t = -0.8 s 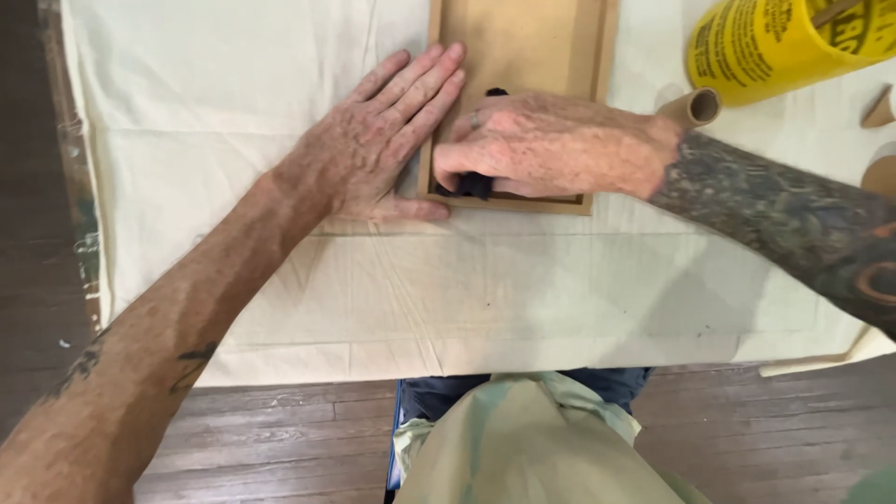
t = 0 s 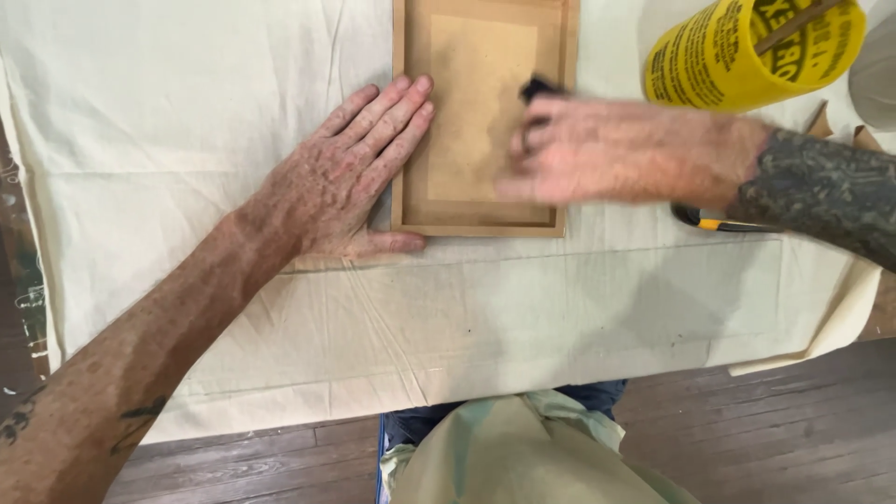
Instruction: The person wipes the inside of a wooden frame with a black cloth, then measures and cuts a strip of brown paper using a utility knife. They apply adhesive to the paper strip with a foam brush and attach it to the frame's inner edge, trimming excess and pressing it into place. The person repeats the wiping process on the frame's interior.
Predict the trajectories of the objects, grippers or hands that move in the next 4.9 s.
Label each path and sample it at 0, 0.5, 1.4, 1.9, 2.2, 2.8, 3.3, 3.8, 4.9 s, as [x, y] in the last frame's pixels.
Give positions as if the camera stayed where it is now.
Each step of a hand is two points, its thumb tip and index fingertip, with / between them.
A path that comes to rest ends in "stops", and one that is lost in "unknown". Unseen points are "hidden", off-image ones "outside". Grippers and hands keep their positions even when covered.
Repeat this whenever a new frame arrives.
shallow wooden frame: [482, 106] [482, 106] [441, 47] [474, 66] stops
black cloth: [539, 95] [618, 193] [607, 222] [576, 230] outside outside outside outside outside
left hand: [431, 246]/[433, 104] [421, 154]/[396, 64] [320, 47]/[295, 16] outside [420, 21]/outside [416, 25]/outside [419, 26]/outside [425, 27]/outside outside
right hand: [575, 175]/[521, 189] [621, 184]/[607, 160] [552, 152]/[557, 125] [564, 154]/[548, 164] outside outside outside outside outside

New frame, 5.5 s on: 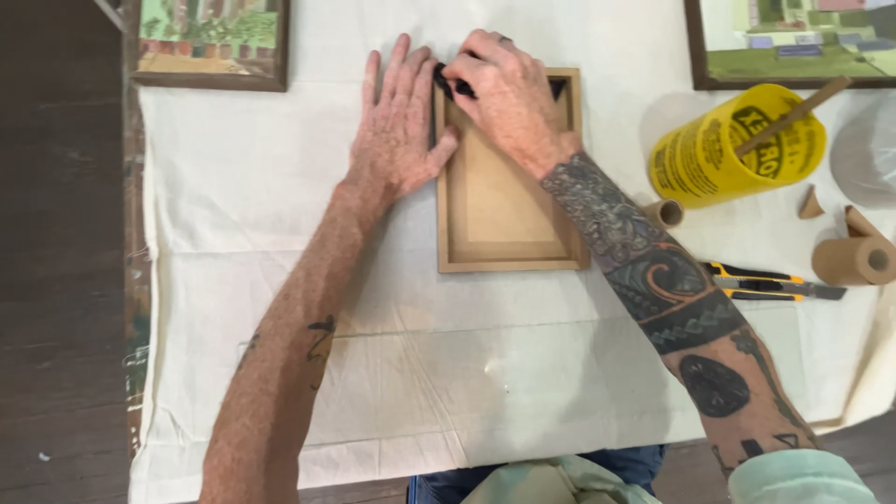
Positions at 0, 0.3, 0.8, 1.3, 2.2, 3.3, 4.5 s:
black cloth: [459, 84] [511, 85] [466, 84] [506, 78] [569, 105] [630, 94] [770, 139]
left hand: [458, 131]/[432, 58] [455, 128]/[432, 61] [457, 128]/[433, 60] [458, 127]/[435, 59] [558, 142]/[522, 57] [554, 145]/[522, 59] [512, 363]/[515, 330]
right hand: [454, 88]/[453, 70] [500, 84]/[505, 79] [458, 79]/[466, 72] [493, 78]/[500, 75] [563, 102]/[564, 90] [581, 67]/[574, 63] [870, 344]/[871, 303]

